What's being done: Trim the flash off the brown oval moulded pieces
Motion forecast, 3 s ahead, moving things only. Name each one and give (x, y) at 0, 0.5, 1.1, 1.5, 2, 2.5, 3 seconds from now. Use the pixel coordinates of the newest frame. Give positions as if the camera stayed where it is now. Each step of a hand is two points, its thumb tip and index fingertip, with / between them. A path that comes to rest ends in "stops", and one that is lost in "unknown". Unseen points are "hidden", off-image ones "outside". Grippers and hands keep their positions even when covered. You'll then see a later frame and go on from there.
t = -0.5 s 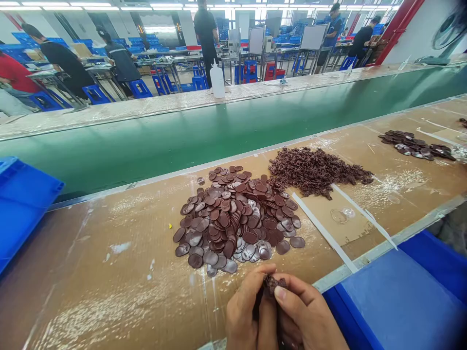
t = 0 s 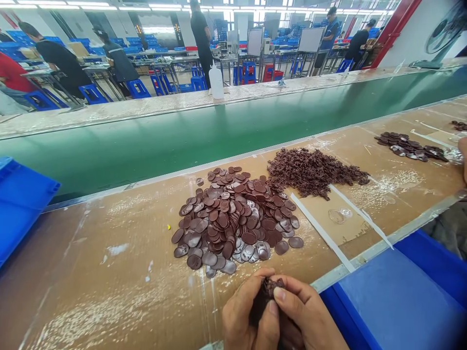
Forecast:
brown moulded plastic piece: (265, 296) (264, 297) (267, 292) (270, 291) (283, 300) (279, 296) (279, 294)
left hand: (269, 302)/(267, 279) (269, 301)/(266, 278) (270, 301)/(267, 275) (269, 300)/(268, 276) (286, 311)/(277, 279) (280, 310)/(276, 280) (279, 307)/(276, 279)
right hand: (277, 291)/(267, 298) (277, 288)/(269, 300) (282, 285)/(275, 298) (281, 283)/(274, 298) (298, 291)/(288, 303) (287, 290)/(279, 302) (289, 288)/(284, 305)

